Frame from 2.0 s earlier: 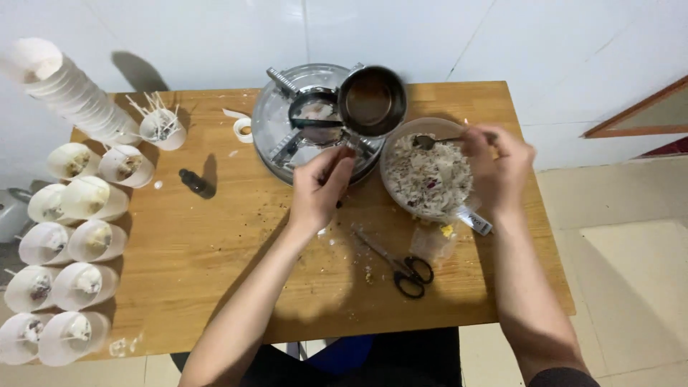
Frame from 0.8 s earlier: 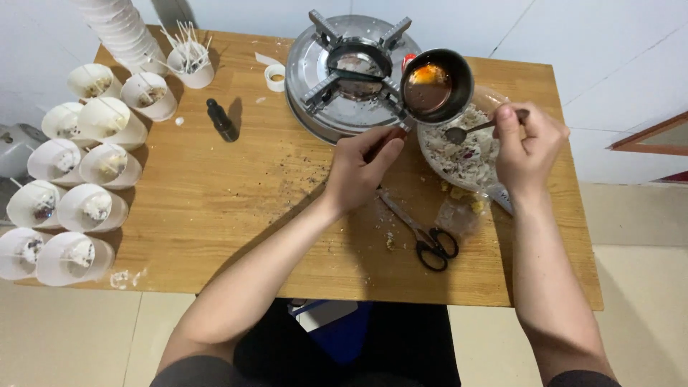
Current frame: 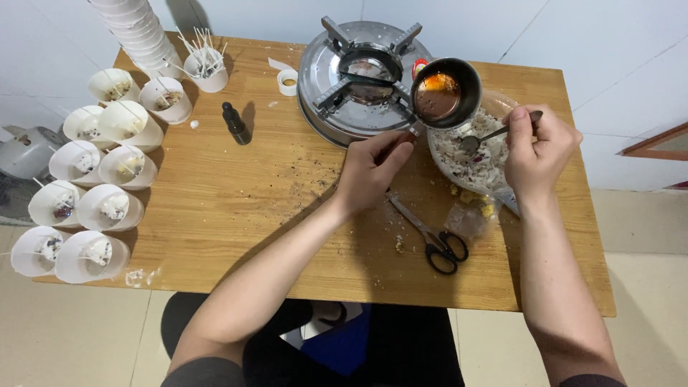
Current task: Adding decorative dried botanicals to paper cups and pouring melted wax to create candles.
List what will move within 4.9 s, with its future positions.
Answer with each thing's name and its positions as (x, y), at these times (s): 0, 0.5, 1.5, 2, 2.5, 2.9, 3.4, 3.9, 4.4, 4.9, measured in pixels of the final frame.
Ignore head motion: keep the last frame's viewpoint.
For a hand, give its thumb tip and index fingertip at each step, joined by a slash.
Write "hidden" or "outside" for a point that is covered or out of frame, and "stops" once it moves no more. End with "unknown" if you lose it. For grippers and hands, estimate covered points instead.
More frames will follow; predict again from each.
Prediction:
small metal pot with wooden handle: (445, 95) (453, 104) (457, 106) (456, 107) (463, 111) (462, 113) (460, 109) (459, 108) (439, 82) (443, 86)
metal spoon: (498, 132) (500, 133) (500, 132) (505, 131) (512, 127) (514, 128) (515, 128) (517, 129) (510, 115) (495, 127)
left hand: (409, 146)/(416, 140) (414, 153)/(421, 150) (418, 156)/(426, 151) (418, 157)/(425, 153) (422, 159)/(427, 161) (422, 160)/(426, 164) (421, 159)/(426, 154) (420, 157)/(427, 153) (404, 137)/(415, 141) (408, 141)/(417, 138)
right hand: (520, 105)/(507, 128) (523, 105)/(510, 127) (525, 104)/(511, 129) (531, 103)/(515, 126) (535, 102)/(518, 125) (539, 102)/(521, 122) (540, 101)/(522, 122) (542, 100)/(524, 124) (529, 102)/(514, 112) (516, 107)/(502, 122)

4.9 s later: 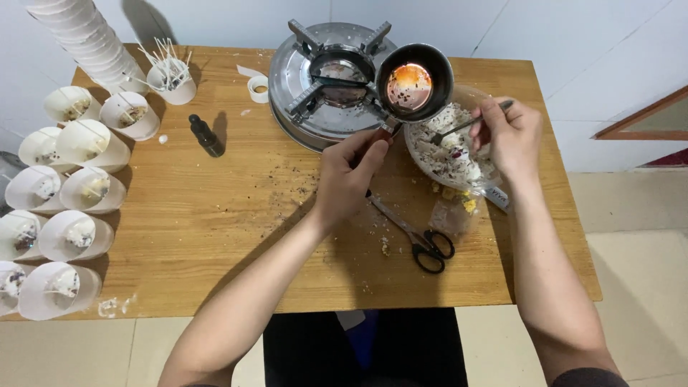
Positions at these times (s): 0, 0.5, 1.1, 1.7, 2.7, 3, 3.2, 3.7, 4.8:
small metal pot with wooden handle: (414, 85) (419, 94) (417, 95) (437, 128) (428, 102) (433, 103) (431, 104) (447, 131) (398, 147)
metal spoon: (471, 121) (471, 122) (498, 117) (479, 115) (493, 115) (503, 112) (515, 113) (499, 132) (409, 175)
left hand: (383, 142)/(393, 139) (388, 146)/(399, 145) (388, 146)/(396, 142) (404, 168)/(403, 185) (397, 157)/(406, 156) (399, 160)/(406, 160) (400, 161)/(405, 163) (406, 174)/(417, 173) (294, 200)/(326, 214)
right hand: (489, 100)/(477, 116) (486, 104)/(473, 118) (522, 97)/(511, 108) (515, 96)/(494, 108) (522, 88)/(504, 104) (535, 86)/(516, 104) (557, 89)/(536, 104) (534, 118)/(512, 129) (197, 153)/(215, 146)

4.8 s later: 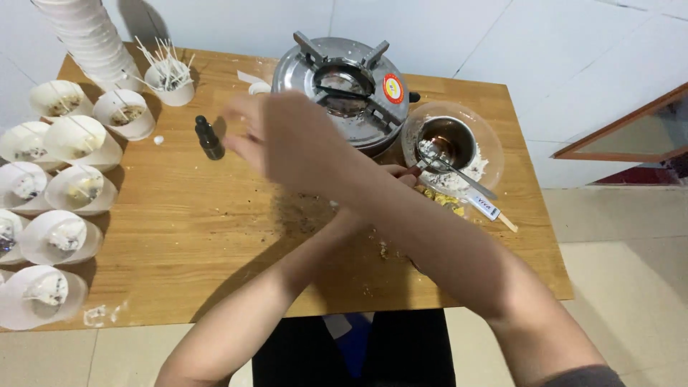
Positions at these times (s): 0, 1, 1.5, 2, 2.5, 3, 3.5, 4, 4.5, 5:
small metal pot with wooden handle: (445, 145) (454, 124) (455, 125) (456, 127) (459, 128) (462, 129) (461, 131) (460, 132) stops
metal spoon: (456, 172) (467, 151) (469, 154) (471, 156) (472, 159) (473, 161) (475, 163) (475, 165) (472, 164) (469, 163)
black dropper cap: (203, 127) (457, 41) (469, 93) (456, 63) (236, 69) (218, 89) (205, 94) (212, 108) (219, 118) (219, 118)
left hand: (340, 195)/(368, 209) (423, 161)/(425, 173) (422, 161)/(423, 177) (425, 163)/(427, 178) (426, 170)/(413, 188) (408, 177)/(385, 184) (333, 188)/(313, 192) (406, 180)/(385, 183) (421, 174)/(407, 187) (425, 167)/(419, 185)
right hand: (226, 147)/(245, 141) (472, 42)/(469, 51) (472, 99)/(475, 96) (455, 63)/(458, 57) (240, 66)/(244, 64) (224, 79)/(241, 61) (219, 88)/(228, 72) (222, 106)/(229, 104) (233, 68)/(228, 68) (371, 75)/(375, 65)

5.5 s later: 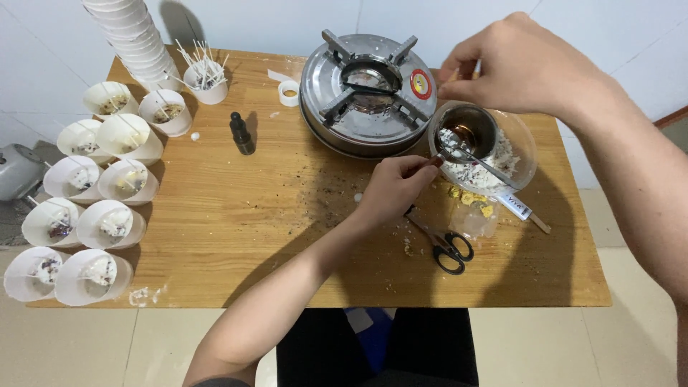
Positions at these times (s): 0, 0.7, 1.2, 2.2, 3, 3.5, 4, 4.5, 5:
small metal pot with wooden handle: (464, 133) (453, 100) (394, 54) (383, 58) (382, 55) (383, 56) stops
metal spoon: (480, 163) (472, 131) (422, 84) (421, 36) (426, 34) (422, 41) (421, 48) (430, 42) (427, 41)
left hand: (437, 166)/(439, 181) (422, 144)/(409, 170) (374, 112)/(384, 126) (371, 114)/(376, 115) (370, 114)/(376, 121) (371, 115)/(376, 110) (373, 120)/(378, 113) stops
right hand: (445, 90)/(448, 93) (501, 121)/(507, 98) (430, 127)/(424, 63) (432, 27)/(425, 35) (436, 24)/(429, 32) (430, 27)/(423, 42) (432, 27)/(420, 38) (438, 30)/(431, 42) (440, 23)/(432, 36)

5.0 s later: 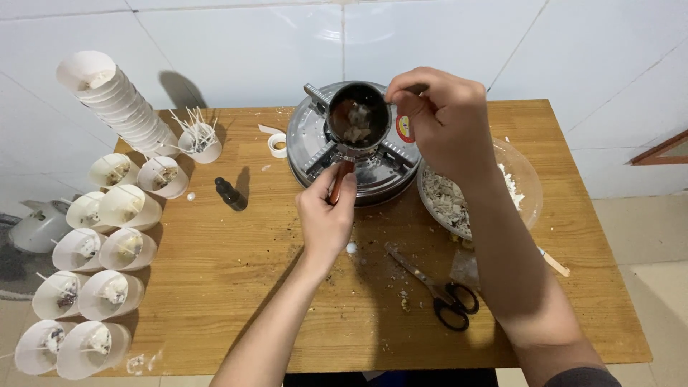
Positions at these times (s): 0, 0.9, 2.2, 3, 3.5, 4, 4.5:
metal spoon: (386, 104) (391, 106) (388, 86) (387, 102) (384, 107) (384, 98) (376, 111)

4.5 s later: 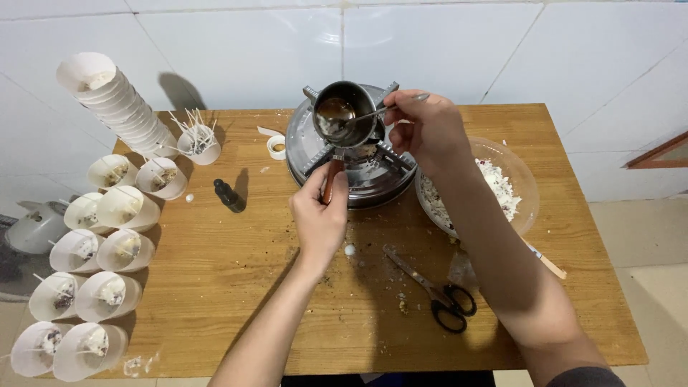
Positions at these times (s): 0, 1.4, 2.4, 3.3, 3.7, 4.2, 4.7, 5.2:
metal spoon: (376, 113) (384, 101) (377, 96) (374, 114) (375, 122) (378, 103) (369, 110) (367, 124)
right hand: (402, 95)/(389, 102) (404, 91)/(390, 96) (398, 93)/(389, 97) (389, 105)/(379, 113) (387, 112)/(380, 118) (397, 96)/(385, 102) (389, 107)/(379, 113) (377, 114)/(368, 120)

